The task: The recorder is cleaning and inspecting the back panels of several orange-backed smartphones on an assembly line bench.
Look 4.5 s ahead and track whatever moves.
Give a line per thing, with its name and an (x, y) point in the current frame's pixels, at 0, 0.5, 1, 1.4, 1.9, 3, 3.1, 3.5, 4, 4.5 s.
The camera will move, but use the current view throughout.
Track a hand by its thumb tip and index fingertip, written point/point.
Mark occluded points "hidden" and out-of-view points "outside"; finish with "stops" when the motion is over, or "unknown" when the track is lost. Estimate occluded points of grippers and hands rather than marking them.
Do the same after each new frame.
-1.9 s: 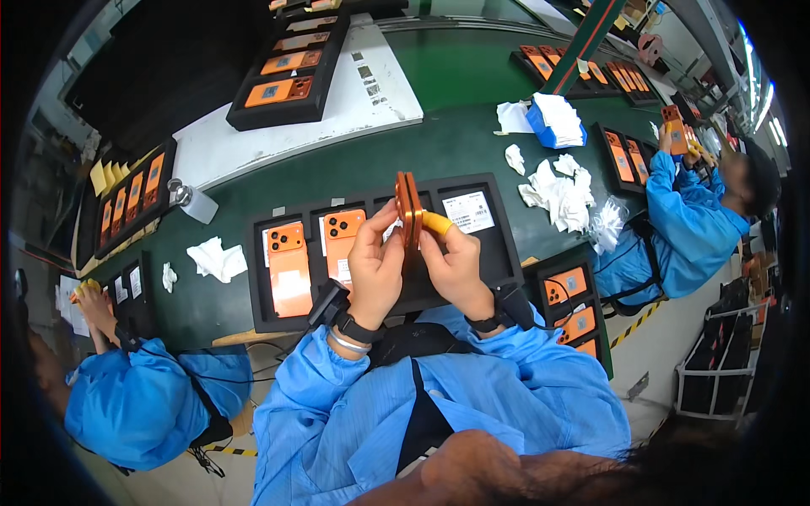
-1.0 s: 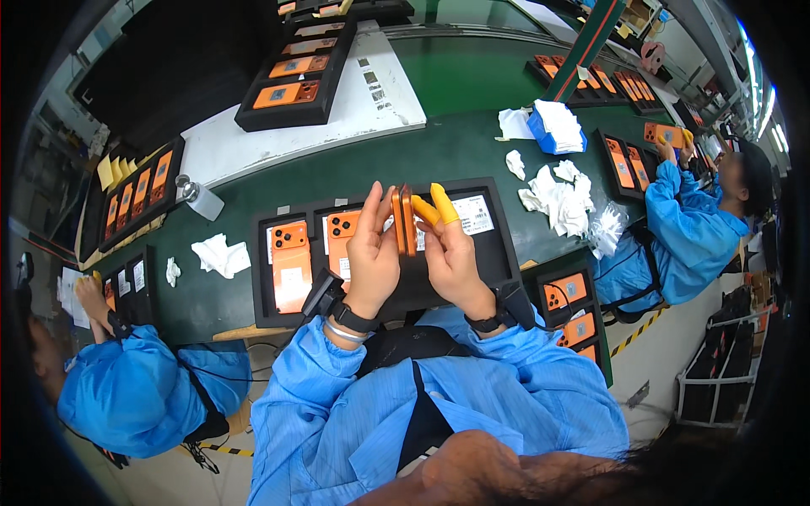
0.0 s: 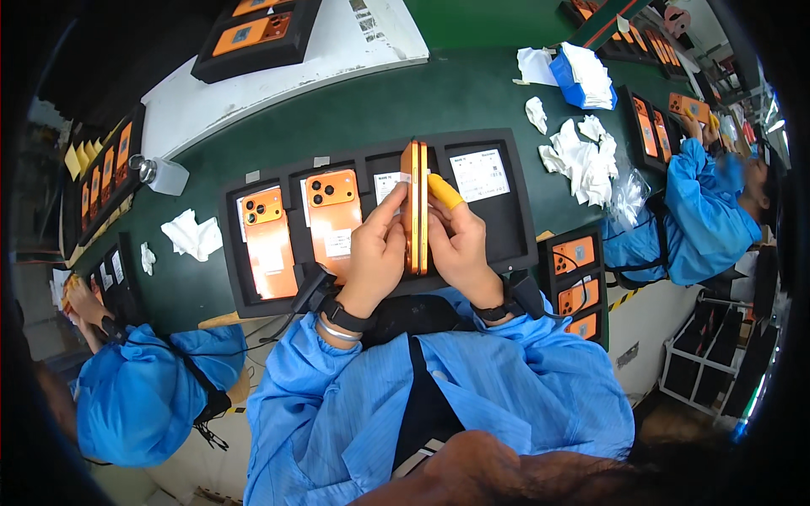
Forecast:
orange smartphone: (413, 206) (410, 209) (410, 208) (409, 211) (400, 186) (410, 176) (411, 173) (399, 174) (386, 171) (391, 186)
orange smartphone: (423, 206) (420, 209) (422, 208) (420, 211) (413, 184) (423, 176) (424, 172) (411, 176) (399, 171) (403, 186)
left hand: (397, 224)/(402, 185) (396, 227)/(400, 186) (397, 229)/(396, 180) (396, 232)/(395, 184) (392, 238)/(391, 184) (421, 223)/(405, 167) (418, 222)/(405, 167) (420, 206)/(400, 153) (429, 193)/(388, 116) (439, 210)/(403, 138)
right hand: (429, 213)/(432, 177) (428, 218)/(428, 180) (429, 214)/(427, 181) (434, 214)/(432, 178) (442, 216)/(447, 172) (448, 205)/(454, 167) (444, 205)/(448, 166) (432, 215)/(429, 179) (438, 202)/(427, 171) (538, 121)/(540, 112)

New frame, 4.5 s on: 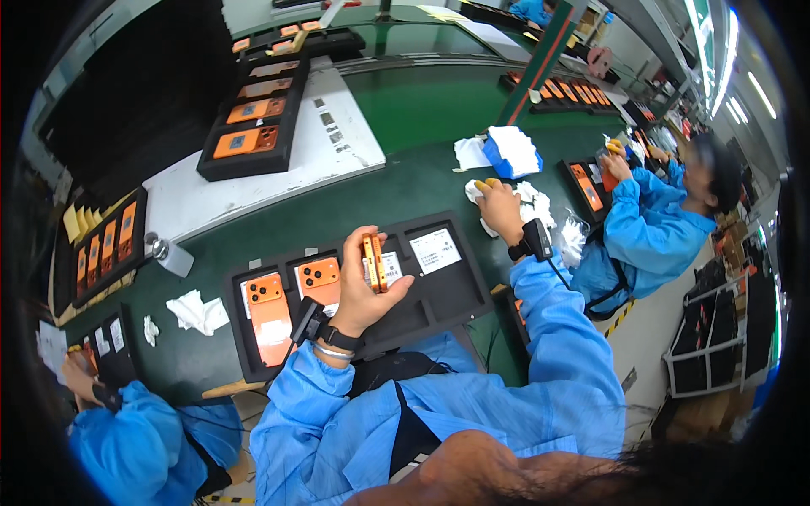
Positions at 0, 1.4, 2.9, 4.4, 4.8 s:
orange smartphone: (370, 264) hidden (395, 253) (384, 267) (383, 277)
orange smartphone: (378, 263) hidden (404, 247) (394, 266) (394, 277)
small white cleaning wipe: (476, 190) (174, 236) (403, 261) (383, 225) (389, 243)
left hand: (408, 279)/(375, 227) (447, 268)/(428, 231) (419, 275)/(389, 229) (410, 278)/(382, 232) (410, 282)/(383, 236)
right hand: (482, 200)/(483, 192) (187, 232)/(182, 232) (421, 285)/(395, 274) (406, 261)/(387, 253) (405, 266)/(382, 254)

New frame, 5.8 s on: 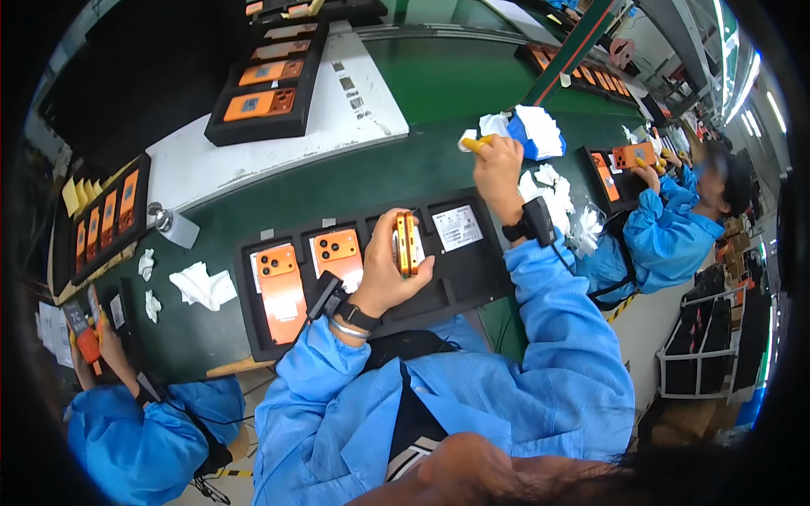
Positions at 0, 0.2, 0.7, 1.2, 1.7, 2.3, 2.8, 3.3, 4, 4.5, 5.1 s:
orange smartphone: (402, 244) (408, 251) (409, 257) (409, 258) (411, 259) (395, 260) (406, 259) (415, 251) (419, 245) (416, 248) (413, 250)
orange smartphone: (413, 244) (416, 251) (418, 255) (419, 257) (420, 258) (407, 259) (416, 256) (423, 250) (429, 241) (424, 246) (421, 243)
small white cleaning wipe: (468, 140) (476, 167) (475, 169) (475, 169) (475, 169) (472, 166) (445, 196) (416, 242) (416, 256) (431, 249) (419, 260)
left hand: (427, 260)/(405, 211) (430, 264)/(410, 215) (431, 267)/(410, 219) (432, 268)/(410, 221) (434, 269)/(412, 219) (430, 272)/(402, 220) (436, 270)/(406, 216) stops
right hand: (477, 152)/(464, 145) (485, 168)/(481, 163) (456, 218)/(454, 202) (435, 252)/(434, 222) (431, 260)/(433, 226) (473, 173)/(478, 163) (454, 204)/(454, 190) (432, 250)/(432, 241) (435, 262)/(436, 252) (440, 254)/(442, 244) (432, 259)/(434, 251)

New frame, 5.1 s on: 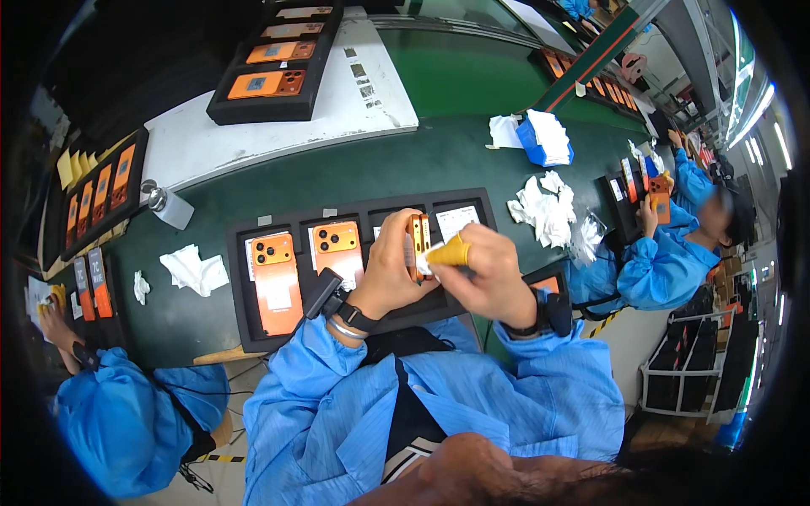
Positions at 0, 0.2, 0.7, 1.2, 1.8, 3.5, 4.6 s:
orange smartphone: (415, 247) (412, 244) (414, 242) (412, 242) (428, 247) (393, 217) (393, 217)
orange smartphone: (425, 242) (422, 244) (424, 241) (422, 242) (451, 238) (448, 197) (448, 197)
small white cleaning wipe: (425, 261) (417, 224) (484, 156) (506, 180) stops
left hand: (439, 269)/(419, 212) (436, 263)/(415, 207) (440, 260)/(417, 209) (440, 263)/(416, 208) (452, 274)/(436, 218) (306, 292)/(287, 266) (318, 304)/(321, 286)
right hand: (438, 260)/(441, 252) (434, 235)/(436, 228) (484, 155)/(488, 154) (452, 214)/(453, 198) (465, 240)/(455, 231) (472, 230)/(465, 217) (482, 226)/(481, 217)

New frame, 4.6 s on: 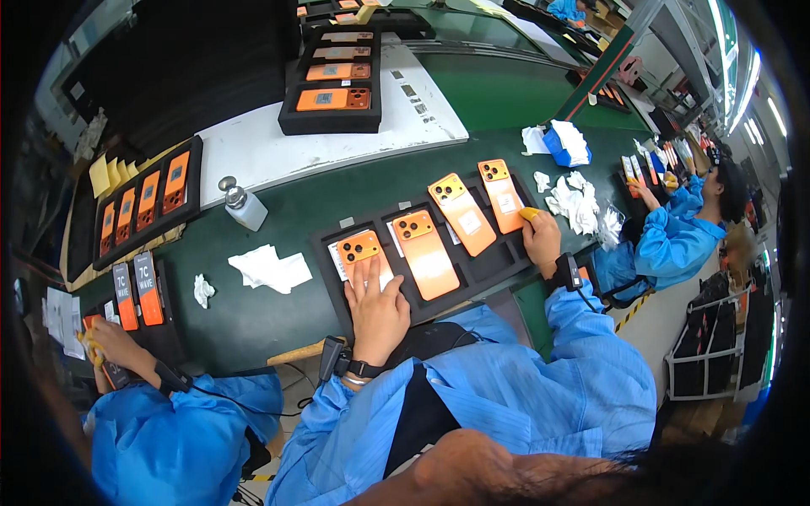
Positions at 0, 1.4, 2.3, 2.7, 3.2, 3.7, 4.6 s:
orange smartphone: (367, 268) (367, 268) (341, 262) (405, 253) (428, 243) stops
orange smartphone: (425, 256) (425, 256) (438, 236) (441, 237) (440, 241) stops
left hand: (397, 297)/(398, 280) (375, 277)/(368, 268) (342, 278)/(325, 260) (393, 255)/(379, 260) (427, 261)/(412, 240) (452, 297)/(410, 238) (448, 298)/(413, 238)
right hand: (526, 221)/(525, 213) (397, 272)/(401, 248) (430, 243)/(427, 208) (434, 247)/(427, 220) (435, 251)/(426, 230) stops

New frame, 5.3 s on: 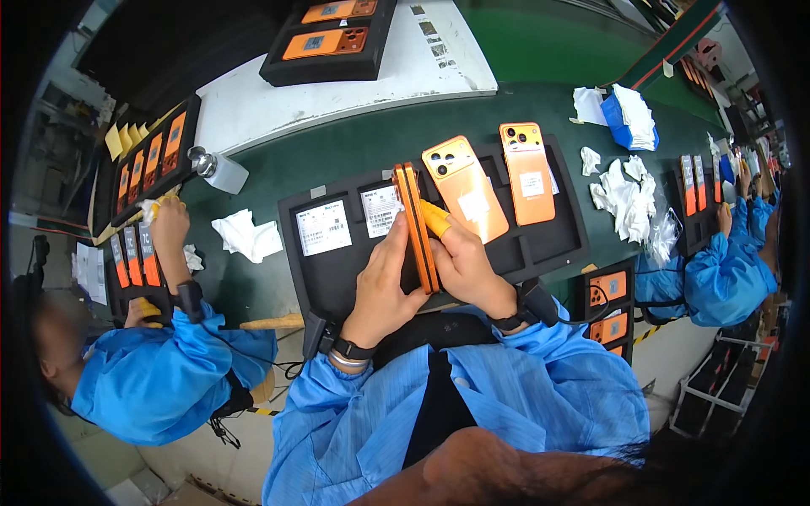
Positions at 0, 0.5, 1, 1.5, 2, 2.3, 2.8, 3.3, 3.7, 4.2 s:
orange smartphone: (413, 229) (412, 228) (406, 223) (396, 215) (400, 230) (385, 195) (394, 221) (399, 229) stops
orange smartphone: (423, 228) (422, 226) (416, 223) (407, 215) (411, 230) (397, 196) (402, 221) (407, 229) stops
left hand: (427, 283)/(399, 214) (425, 284)/(397, 214) (410, 279)/(394, 210) (399, 240)/(368, 194) (397, 261)/(364, 211) (380, 232)/(347, 180) (384, 271)/(372, 228) (387, 264)/(386, 221) stops
right hand: (435, 241)/(421, 209) (434, 240)/(420, 208) (425, 230)/(419, 205) (410, 236)/(424, 183) (414, 268)/(427, 205) (405, 240)/(414, 171) (431, 266)/(424, 222) (417, 244)/(410, 215) (422, 245)/(410, 216) unknown

